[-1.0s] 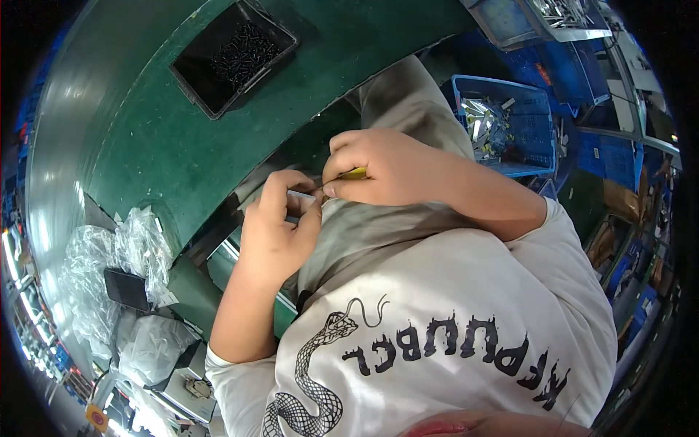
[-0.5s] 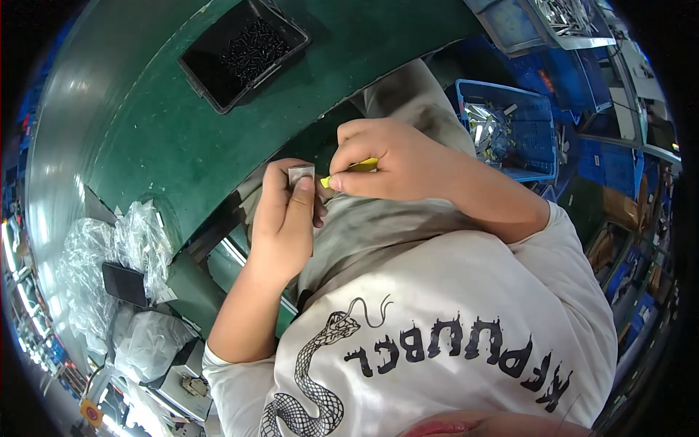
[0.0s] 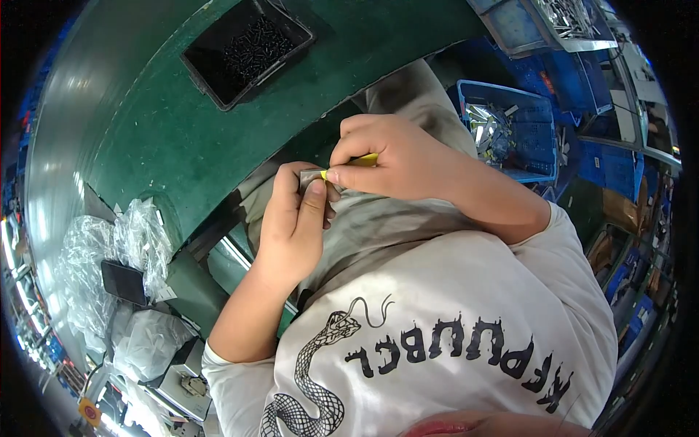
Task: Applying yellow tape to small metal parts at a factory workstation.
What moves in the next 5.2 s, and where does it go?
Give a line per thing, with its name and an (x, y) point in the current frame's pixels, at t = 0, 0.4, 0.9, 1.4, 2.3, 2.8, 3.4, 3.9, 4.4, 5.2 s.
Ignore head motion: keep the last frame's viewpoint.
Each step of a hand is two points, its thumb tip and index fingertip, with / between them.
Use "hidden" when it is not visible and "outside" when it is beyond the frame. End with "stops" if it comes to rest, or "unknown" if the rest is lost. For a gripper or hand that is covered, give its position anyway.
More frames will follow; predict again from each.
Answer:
flat silver metal bracket: (309, 181) (311, 182) (303, 183) (304, 218) (306, 220) (308, 216) (311, 216) (313, 208) (307, 210) (304, 187)
roll of yellow tape: (363, 161) (361, 160) (364, 163) (356, 168) (351, 162) (350, 164) (351, 162) (351, 155) stops
left hand: (317, 183)/(323, 179) (325, 189)/(320, 178) (315, 179)/(315, 184) (287, 169)/(298, 170) (312, 185)/(306, 169) (309, 184)/(307, 171) (308, 183)/(311, 174) (307, 174)/(312, 162) (292, 168)/(303, 160) (311, 177)/(308, 154)
right hand: (338, 178)/(341, 174) (333, 179)/(339, 170) (333, 177)/(334, 174) (345, 183)/(320, 162) (360, 193)/(330, 179) (358, 191)/(328, 177) (360, 190)/(325, 180) (359, 180)/(322, 169) (363, 179)/(325, 166) (359, 186)/(323, 172)

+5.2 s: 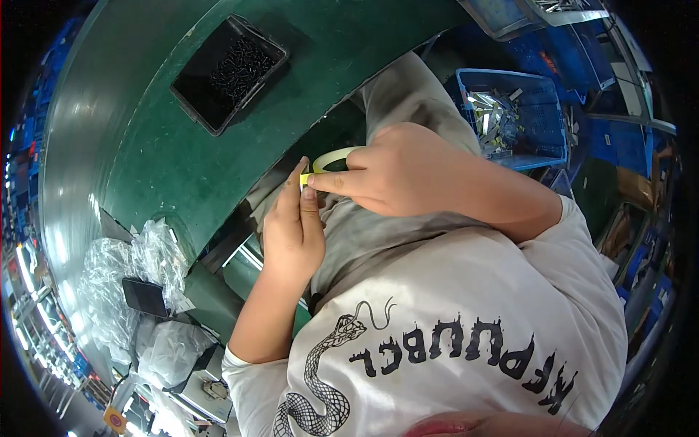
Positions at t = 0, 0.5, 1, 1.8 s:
flat silver metal bracket: (303, 197) (307, 213) (307, 214) (293, 149)
left hand: (308, 187)/(304, 165) (290, 186)/(309, 175) (288, 187)/(314, 181) (277, 73)/(283, 85)
right hand: (355, 191)/(316, 182) (359, 188)/(318, 178) (356, 188)/(318, 178) (339, 61)/(303, 64)

